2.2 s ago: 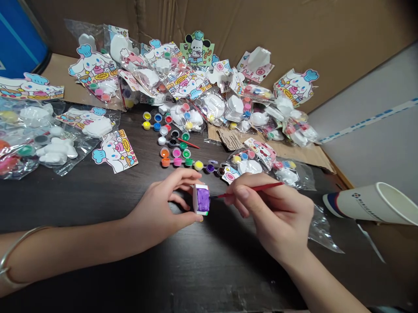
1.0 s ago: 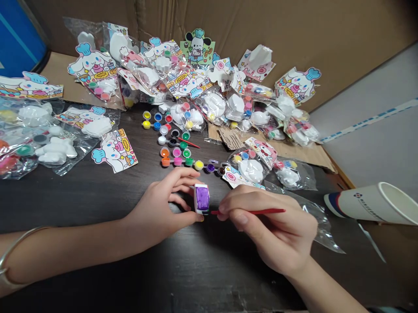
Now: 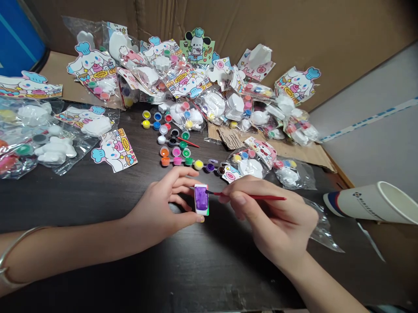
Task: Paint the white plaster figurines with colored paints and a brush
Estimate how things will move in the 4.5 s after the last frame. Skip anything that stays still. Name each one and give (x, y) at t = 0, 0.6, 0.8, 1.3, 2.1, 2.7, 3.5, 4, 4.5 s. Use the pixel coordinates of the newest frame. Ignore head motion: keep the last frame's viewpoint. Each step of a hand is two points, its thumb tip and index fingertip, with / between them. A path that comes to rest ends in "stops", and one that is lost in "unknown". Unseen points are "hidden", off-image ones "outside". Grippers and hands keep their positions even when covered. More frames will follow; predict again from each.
rainbow-striped plaster shell figurine: (202, 200) (198, 198) (198, 198) (198, 194) (201, 200) (196, 187) (181, 169) (182, 167) (186, 173)
thin red paintbrush: (248, 196) (272, 190) (274, 188) (266, 173) (236, 166) (345, 166) hidden hidden outside
left hand: (207, 217)/(199, 178) (203, 215)/(200, 182) (201, 217)/(202, 187) (201, 210)/(202, 181) (205, 198)/(199, 181) (195, 180)/(196, 175) (175, 177)/(203, 165) (179, 170)/(194, 164) (184, 170)/(193, 167)
right hand: (231, 193)/(229, 209) (263, 186)/(251, 193) (266, 183)/(255, 188) (249, 169)/(241, 166) (205, 196)/(220, 161) (257, 190)/(272, 143) unknown

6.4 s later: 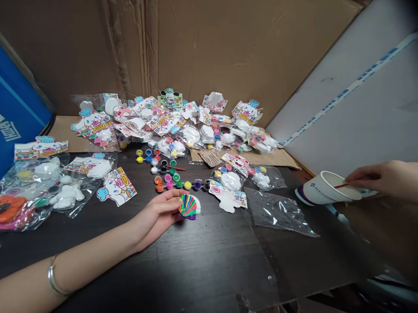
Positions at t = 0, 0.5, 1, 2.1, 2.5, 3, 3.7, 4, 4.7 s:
thin red paintbrush: (344, 184) (341, 184) (343, 178) (344, 185) (343, 183) (349, 179) (354, 174) (359, 180) (354, 178)
right hand: (339, 184)/(345, 187) (337, 180)/(336, 186) (355, 173)/(352, 177) (346, 178)/(354, 182) (340, 175)/(370, 181) (369, 174)/(377, 180) (379, 171)/(378, 176) (383, 176)/(378, 180) (370, 173)/(377, 181)

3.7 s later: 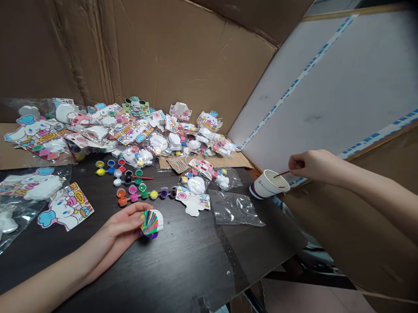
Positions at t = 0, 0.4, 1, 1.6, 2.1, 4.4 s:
thin red paintbrush: (283, 173) (286, 177) (284, 175) (281, 177) (276, 176) (299, 180)
right hand: (296, 169)/(295, 174) (299, 173)/(296, 177) (292, 171)/(296, 177) (269, 180)/(275, 181) (263, 178)/(266, 176) (305, 170)/(324, 177)

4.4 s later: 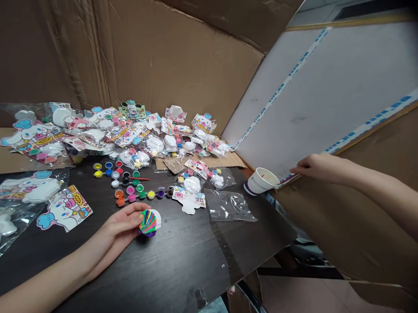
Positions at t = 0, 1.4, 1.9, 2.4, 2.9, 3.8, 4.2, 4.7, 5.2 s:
rainbow-striped plaster shell figurine: (150, 223) (144, 216) (145, 216) (146, 217) (147, 217) (148, 217) (148, 216) (149, 217) (150, 220)
thin red paintbrush: (287, 177) (175, 194) (178, 196) hidden hidden (178, 191) (178, 190) (183, 188) (186, 180)
left hand: (150, 216)/(150, 209) (140, 209)/(138, 207) (143, 209)/(139, 206) (145, 209)/(139, 207) (144, 210)/(139, 208) (147, 209)/(140, 208) (147, 206)/(141, 207) (148, 209)/(144, 206) (154, 222)/(156, 208)
right hand: (293, 168)/(308, 173) (174, 186)/(187, 190) (176, 182)/(193, 189) (168, 197)/(171, 204) (170, 194)/(173, 202) (180, 179)/(188, 184) (186, 188)/(185, 183) (183, 177)/(185, 182) (185, 172)/(187, 179)

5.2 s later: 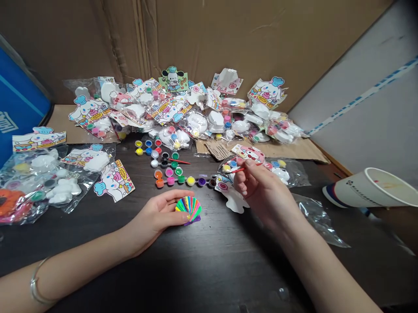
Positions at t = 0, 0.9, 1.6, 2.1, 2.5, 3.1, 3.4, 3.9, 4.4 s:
rainbow-striped plaster shell figurine: (189, 210) (182, 207) (183, 209) (183, 211) (184, 211) (183, 212) (182, 211) (178, 207) (179, 209)
thin red paintbrush: (240, 169) (184, 162) (179, 162) (178, 162) (178, 163) (180, 163) (208, 169) (214, 193) (209, 197)
left hand: (195, 215)/(195, 195) (192, 229)/(190, 194) (187, 232)/(190, 196) (185, 232)/(191, 197) (184, 230)/(190, 199) (184, 229)/(191, 199) (187, 229)/(190, 199) (187, 207)/(188, 200) (188, 211)/(187, 201)
right hand: (243, 159)/(239, 167) (193, 157)/(189, 164) (183, 156)/(181, 163) (180, 161)/(178, 168) (180, 164)/(177, 170) (180, 164)/(178, 170) (207, 162)/(204, 171) (210, 186)/(208, 198) (201, 190)/(203, 203)

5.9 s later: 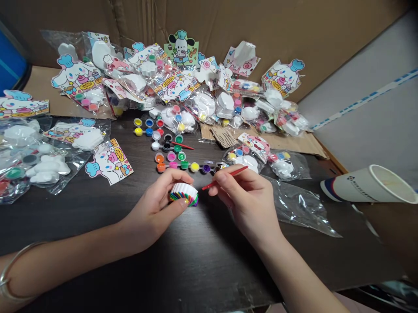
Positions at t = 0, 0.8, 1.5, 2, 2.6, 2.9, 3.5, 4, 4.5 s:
thin red paintbrush: (223, 178) (223, 182) (225, 177) (225, 182) (228, 182) (228, 183) (228, 182) (230, 188) (234, 186)
right hand: (212, 170)/(215, 180) (209, 176)/(213, 186) (211, 171)/(215, 178) (209, 177)/(215, 187) (212, 176)/(219, 185) (213, 175)/(219, 185) (214, 175)/(219, 185) (222, 181)/(216, 193) (227, 180)/(220, 192)

